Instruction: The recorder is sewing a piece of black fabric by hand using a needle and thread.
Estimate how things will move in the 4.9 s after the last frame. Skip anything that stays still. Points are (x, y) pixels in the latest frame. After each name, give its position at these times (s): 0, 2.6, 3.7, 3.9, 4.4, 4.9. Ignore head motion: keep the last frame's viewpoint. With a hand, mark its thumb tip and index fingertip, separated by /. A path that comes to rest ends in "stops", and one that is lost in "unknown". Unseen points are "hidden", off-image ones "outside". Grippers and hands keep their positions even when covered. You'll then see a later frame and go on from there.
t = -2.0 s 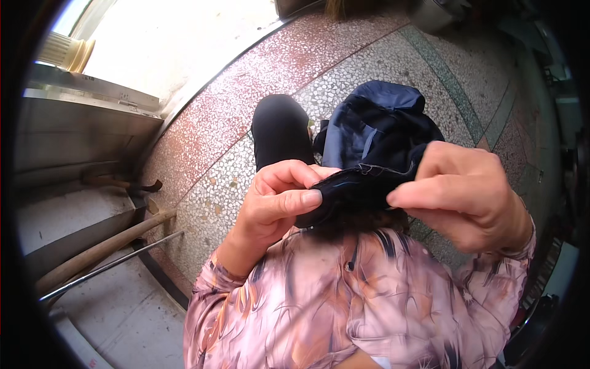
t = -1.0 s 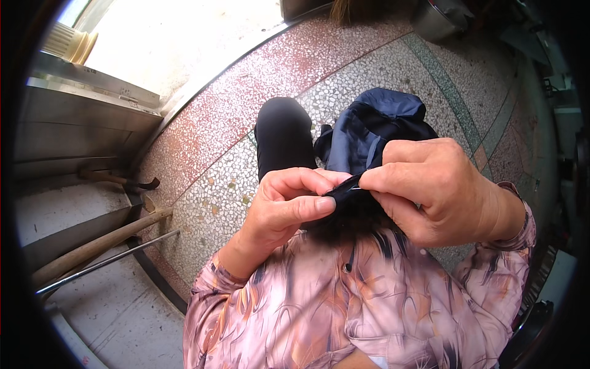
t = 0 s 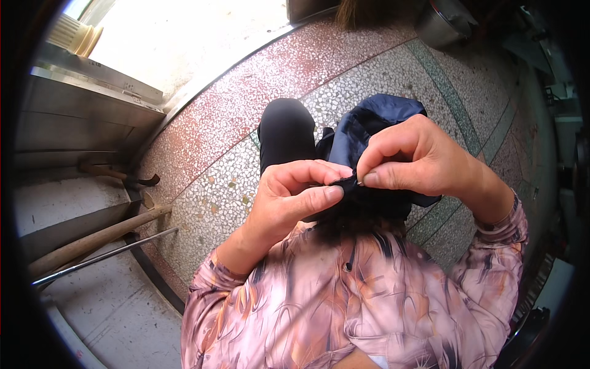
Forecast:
black garment with blue lining: (361, 152) (383, 156) (375, 157) (375, 156) (357, 148) (348, 152)
sewing needle with blue thread: (359, 183) hidden (364, 196) (363, 197) (351, 179) (350, 183)
left hand: (336, 196)/(343, 180) (321, 190)/(326, 178) (334, 215)/(341, 201) (339, 218)/(345, 204) (328, 196)/(331, 184) (330, 193)/(331, 178)

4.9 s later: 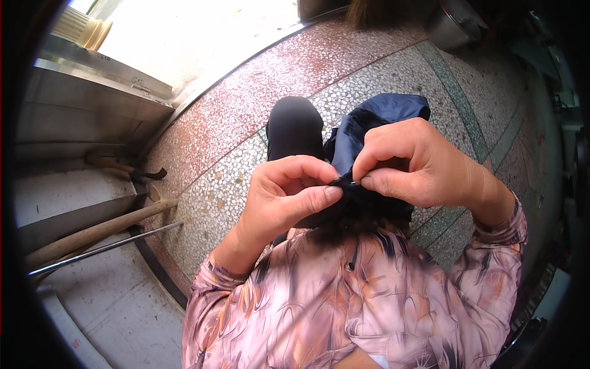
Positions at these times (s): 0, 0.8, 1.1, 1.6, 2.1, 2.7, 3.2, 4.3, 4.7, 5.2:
black garment with blue lining: (355, 152) (355, 155) (355, 157) (355, 157) (387, 145) (381, 165) (369, 159) (365, 159) (383, 153) (391, 150)
sewing needle with blue thread: (355, 184) (359, 187) (363, 190) (364, 192) hidden hidden hidden (361, 172) (371, 181) (374, 175)
left hand: (335, 193)/(337, 178) (337, 194)/(344, 179) (340, 198)/(347, 180) (350, 200)/(355, 187) (343, 187)/(347, 174) (325, 189)/(325, 173) (301, 169)/(300, 161) (341, 212)/(345, 196) (356, 214)/(357, 202) (360, 205)/(361, 194)
right hand: (375, 180)/(366, 178) (376, 183)/(365, 182) (380, 186)/(368, 185) (377, 194)/(371, 190) (364, 193)/(364, 185) (521, 146)/(500, 139) unknown

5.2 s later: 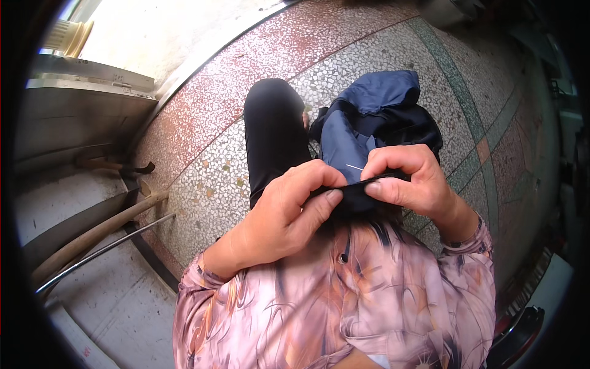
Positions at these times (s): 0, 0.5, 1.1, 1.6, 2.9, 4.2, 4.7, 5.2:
black garment with blue lining: (373, 138) (380, 134) (385, 143) (383, 146) (360, 144) (356, 152) (364, 150) (377, 150)
sewing needle with blue thread: (354, 167) (344, 169) (369, 197) (360, 202) (356, 203) (420, 172) hidden hidden
left hand: (338, 201)/(339, 188) (334, 198)/(338, 190) (313, 214)/(321, 200) (308, 221)/(317, 208) (323, 213)/(329, 204) (295, 208)/(309, 192) (276, 188)/(283, 176) (287, 197)/(298, 182)
right hand: (371, 189)/(366, 184) (363, 185)/(358, 182) (399, 202)/(391, 194) (399, 203)/(381, 200) (379, 200)/(370, 201) (426, 171)/(420, 163) unknown

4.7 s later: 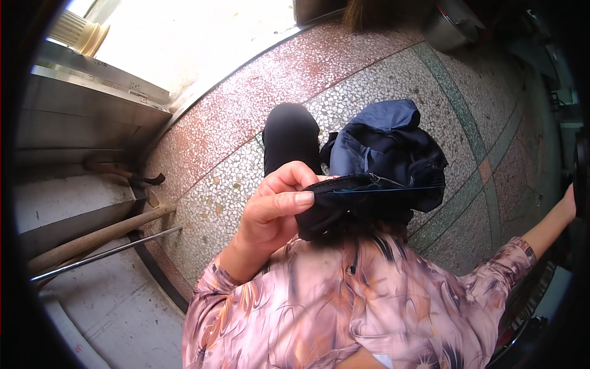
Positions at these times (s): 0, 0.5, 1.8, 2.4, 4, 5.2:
black garment with blue lining: (378, 168) (389, 168) (376, 159) (357, 157) (382, 147) (365, 168)
sewing needle with blue thread: hidden hidden (350, 204) (341, 217) (335, 195) hidden
left hand: (304, 200)/(310, 190) (314, 207)/(325, 194) (329, 232)/(337, 216) (330, 222)/(328, 205) (340, 196)/(347, 192) (287, 189)/(294, 181)

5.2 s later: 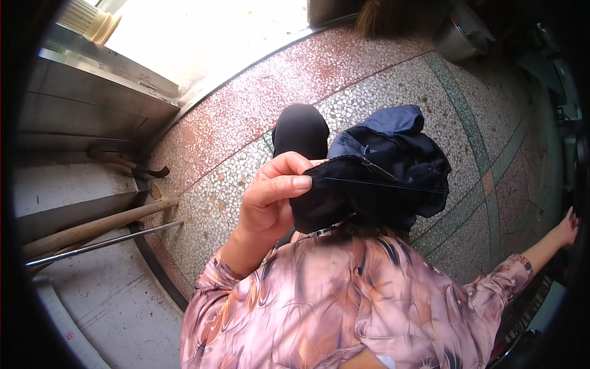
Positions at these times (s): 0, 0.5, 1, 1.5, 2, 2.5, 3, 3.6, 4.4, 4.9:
black garment with blue lining: (378, 171) (396, 174) (378, 174) (397, 168) (395, 167) (394, 164) (392, 156) (385, 154) (397, 159) (391, 149)
sewing needle with blue thread: hidden hidden (395, 200) (398, 199) (375, 203) (375, 201) (374, 197) (372, 201) (387, 191) (398, 183)
left hand: (300, 186)/(307, 179) (318, 208)/(331, 197) (336, 211)/(340, 203) (362, 209)/(366, 203) (355, 209)/(359, 203) (361, 219)/(363, 208) (357, 206)/(360, 199) (358, 206)/(364, 200) (361, 197)/(363, 198) (349, 192)/(351, 190)

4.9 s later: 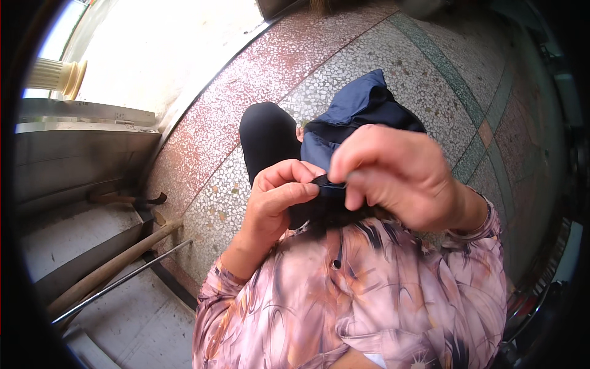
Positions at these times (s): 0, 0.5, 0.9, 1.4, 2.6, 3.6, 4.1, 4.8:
black garment with blue lining: (348, 131) (350, 150) (320, 154) (332, 149) (339, 149) (338, 132) (322, 143) (326, 145)
sewing needle with blue thread: (348, 175) (342, 180) (338, 183) (333, 186) (318, 203) (317, 177) (324, 181) (331, 184)
left hand: (310, 188)/(313, 186) (286, 192)/(287, 183) (282, 185)/(284, 177) (302, 207)/(302, 201) (302, 214)/(305, 205) (308, 196)/(309, 183) (307, 192)/(311, 186) (313, 198)/(319, 184)

